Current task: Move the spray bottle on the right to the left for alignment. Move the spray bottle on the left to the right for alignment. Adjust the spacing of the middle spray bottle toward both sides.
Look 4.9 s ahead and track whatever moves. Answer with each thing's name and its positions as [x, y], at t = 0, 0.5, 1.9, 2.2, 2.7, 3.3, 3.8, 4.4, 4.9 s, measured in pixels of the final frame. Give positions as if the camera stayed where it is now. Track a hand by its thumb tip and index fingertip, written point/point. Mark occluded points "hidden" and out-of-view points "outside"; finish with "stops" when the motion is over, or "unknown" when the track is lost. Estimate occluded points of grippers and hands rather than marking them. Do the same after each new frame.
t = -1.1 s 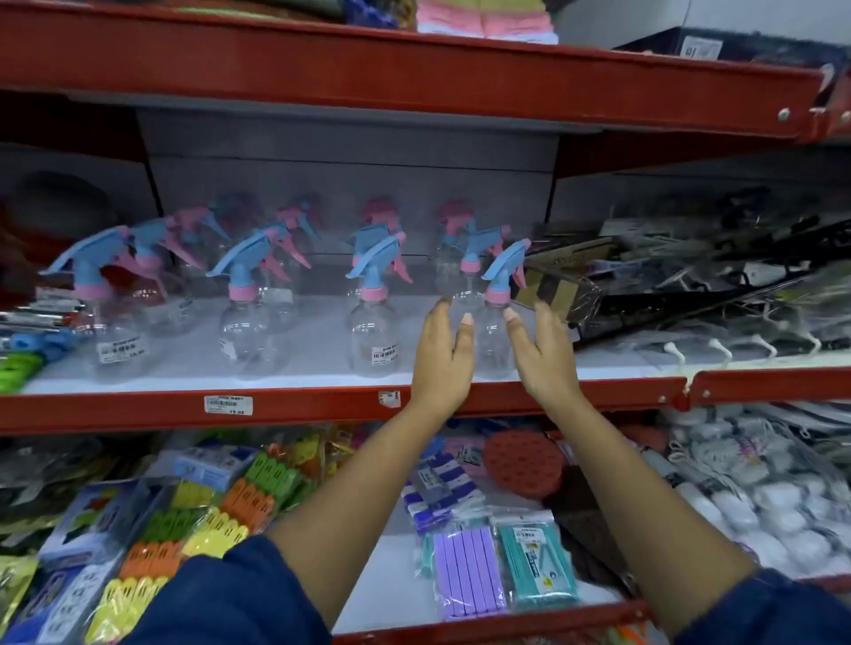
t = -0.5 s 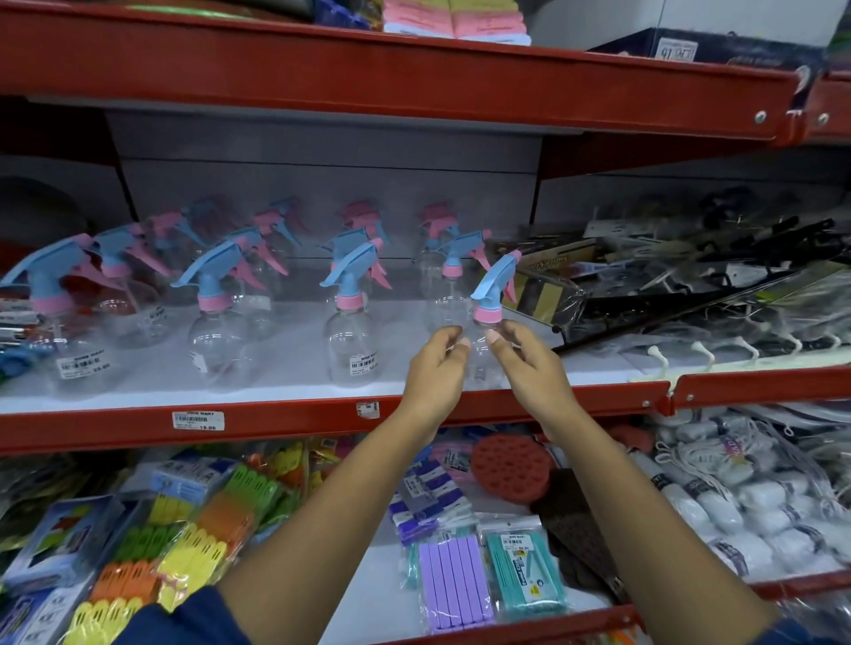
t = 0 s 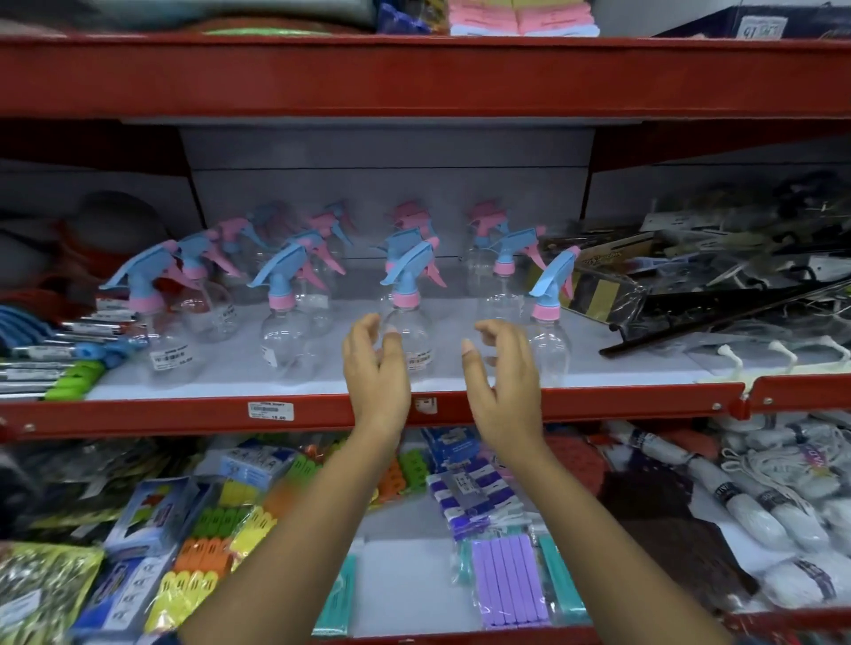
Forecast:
clear spray bottle with blue and pink trigger: [283, 318] [283, 318] [277, 320] [258, 331] stops
clear spray bottle with blue and pink trigger: [154, 319] [154, 319] [154, 319] [154, 319] [154, 319] [148, 320] [131, 334] [120, 335] [118, 336]
left hand: [388, 326]/[384, 312] [354, 301]/[388, 316] [201, 302]/[258, 317] [184, 309]/[244, 328] [89, 329]/[137, 317] [54, 311]/[123, 327] [30, 323]/[108, 335] [36, 322]/[115, 327] [127, 384]/[176, 365]
right hand: [467, 343]/[471, 326] [428, 310]/[416, 314] [308, 312]/[295, 316] [281, 319]/[264, 336] [209, 336]/[206, 341] [149, 315]/[151, 313] [137, 339]/[143, 321] [105, 361]/[128, 329] [264, 346]/[268, 332]

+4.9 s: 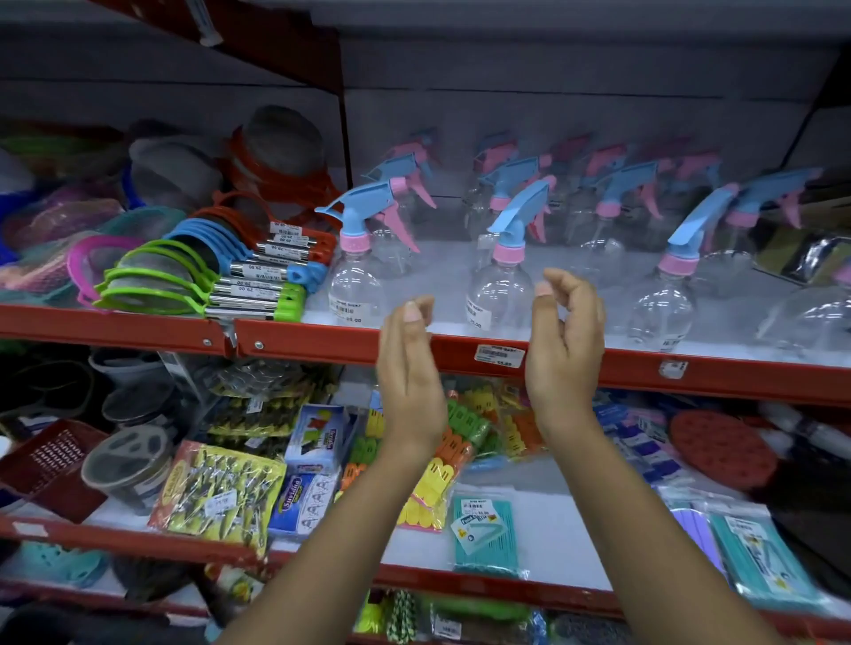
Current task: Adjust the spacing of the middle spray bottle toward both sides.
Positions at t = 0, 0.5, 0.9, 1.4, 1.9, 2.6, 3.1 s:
clear spray bottle with blue and pink trigger: [670, 285] [670, 285] [670, 285] [670, 285] [681, 284] [701, 286] [725, 288]
left hand: [410, 313]/[436, 298] [491, 303]/[493, 285] [477, 277]/[480, 276] [520, 303]/[512, 275] [683, 299]/[661, 295] [672, 287]/[716, 299] outside/[814, 305]
right hand: [544, 286]/[540, 271] [534, 287]/[534, 268] [537, 300]/[531, 277] [632, 302]/[624, 280] [720, 284]/[692, 273] [716, 316]/[703, 287] outside

